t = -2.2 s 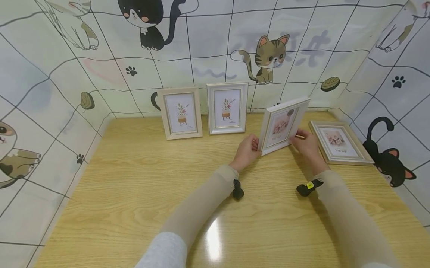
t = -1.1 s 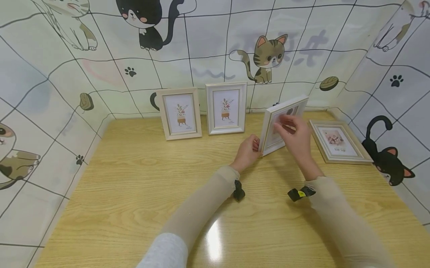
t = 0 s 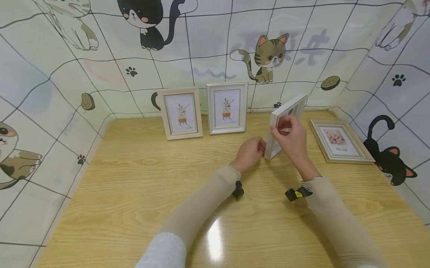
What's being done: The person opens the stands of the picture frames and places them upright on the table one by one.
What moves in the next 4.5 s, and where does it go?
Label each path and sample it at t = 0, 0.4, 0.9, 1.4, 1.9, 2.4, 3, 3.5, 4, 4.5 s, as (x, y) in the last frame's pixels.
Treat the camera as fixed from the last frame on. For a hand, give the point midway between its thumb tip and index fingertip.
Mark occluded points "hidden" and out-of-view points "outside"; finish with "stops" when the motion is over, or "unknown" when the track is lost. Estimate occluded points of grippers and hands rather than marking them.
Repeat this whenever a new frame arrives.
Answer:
left hand: (265, 149) (273, 141) (274, 140) (266, 138) (267, 138) (271, 139) (271, 147) (267, 147) (266, 146) (262, 143)
right hand: (279, 124) (282, 128) (282, 131) (283, 134) (283, 133) (283, 128) (281, 124) (299, 120) (296, 126) (295, 128)

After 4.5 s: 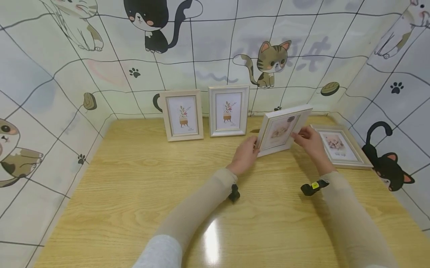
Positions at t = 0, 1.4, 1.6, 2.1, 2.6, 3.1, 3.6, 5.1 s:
white picture frame with pink flower print: (281, 131) (275, 112) stops
left hand: (263, 146) (255, 142) (254, 144) (250, 145) (246, 146) (247, 146) stops
right hand: (296, 132) (292, 118) (291, 117) (291, 117) (293, 118) (311, 120) (347, 132) unknown

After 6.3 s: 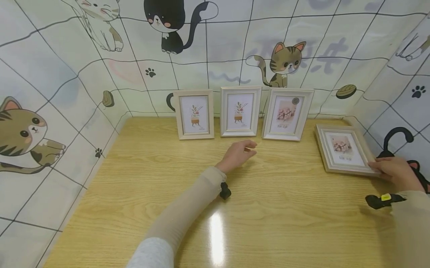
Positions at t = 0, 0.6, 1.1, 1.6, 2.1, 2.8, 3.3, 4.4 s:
beige picture frame with pink flower print: (345, 149) (344, 131) (329, 129) (302, 132) (288, 130) (281, 134) (279, 138) (278, 140)
left hand: (259, 149) (258, 149) (258, 148) (258, 147) (261, 146) (254, 144) (251, 147) (251, 148)
right hand: (381, 164) (365, 146) (346, 142) (318, 141) (300, 139) (287, 139) (283, 141) (296, 126)

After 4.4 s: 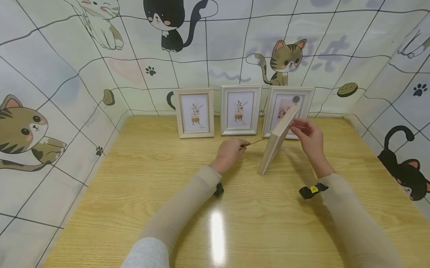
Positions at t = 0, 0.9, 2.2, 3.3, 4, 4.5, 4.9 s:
beige picture frame with pink flower print: (277, 138) (279, 137) (279, 139) (282, 140) (282, 140) (292, 138) (313, 137)
right hand: (296, 125) (292, 125) (295, 126) (296, 127) (297, 127) (309, 124) (332, 123)

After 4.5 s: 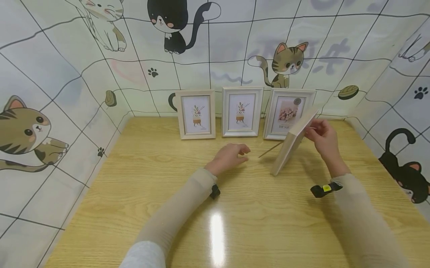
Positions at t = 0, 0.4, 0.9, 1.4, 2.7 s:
beige picture frame with pink flower print: (294, 140) (315, 139) (346, 135) (355, 129) hidden
right hand: (310, 126) (334, 125) (373, 125) (390, 125) unknown

